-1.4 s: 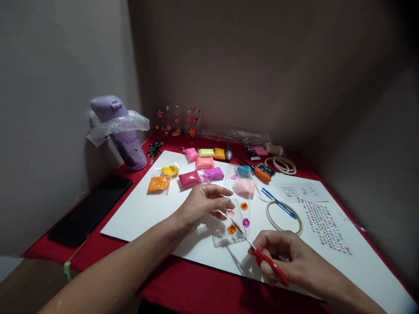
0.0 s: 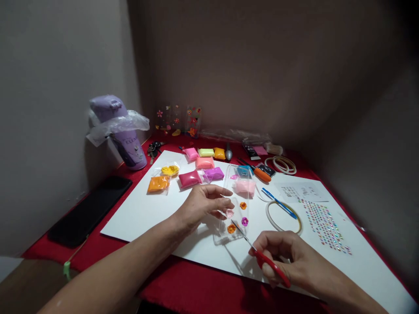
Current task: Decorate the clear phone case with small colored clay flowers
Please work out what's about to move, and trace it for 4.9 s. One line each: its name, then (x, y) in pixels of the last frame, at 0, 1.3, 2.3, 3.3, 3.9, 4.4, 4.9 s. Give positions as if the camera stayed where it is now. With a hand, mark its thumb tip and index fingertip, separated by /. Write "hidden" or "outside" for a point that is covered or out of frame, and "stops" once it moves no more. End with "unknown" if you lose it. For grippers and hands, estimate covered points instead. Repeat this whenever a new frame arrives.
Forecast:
clear phone case with clay flowers: (234, 205) (236, 208) (236, 208) (232, 234) (231, 237) stops
left hand: (235, 201)/(233, 195) (236, 203)/(233, 196) (236, 202)/(232, 196) (236, 206)/(234, 201) (237, 211)/(236, 206) (236, 213)/(235, 207) (237, 215)/(236, 209)
right hand: (255, 268)/(255, 263) (259, 271)/(257, 266) (258, 269)/(260, 263) (262, 261)/(256, 254) (257, 268)/(253, 262) (258, 268)/(253, 261) (260, 273)/(252, 264)

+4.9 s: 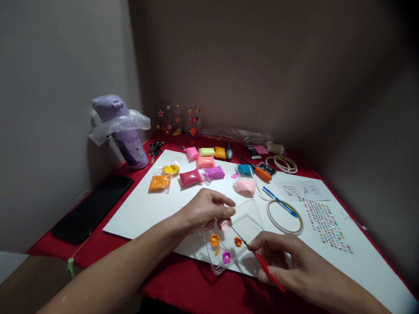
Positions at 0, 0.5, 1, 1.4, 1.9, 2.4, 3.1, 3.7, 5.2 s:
clear phone case with clay flowers: (230, 236) (232, 238) (232, 238) (232, 238) (232, 240) (230, 239) (232, 241) (232, 243) (236, 228)
red-handled scissors: (260, 259) (262, 260) (262, 260) (261, 260) (262, 259) (264, 259) (263, 259) (261, 259) (272, 234)
left hand: (237, 213)/(237, 207) (239, 215)/(238, 209) (240, 215)/(238, 209) (239, 215)/(238, 209) (240, 216)/(238, 210) (239, 216)/(237, 210) (240, 218)/(238, 211) (240, 219)/(239, 213) (235, 203)/(232, 197)
right hand: (260, 270)/(252, 261) (260, 270)/(256, 268) (261, 269)/(257, 270) (263, 270)/(253, 262) (267, 267)/(253, 254) (269, 270)/(256, 254) (267, 267)/(255, 256) (267, 266)/(253, 253) (272, 240)/(264, 223)

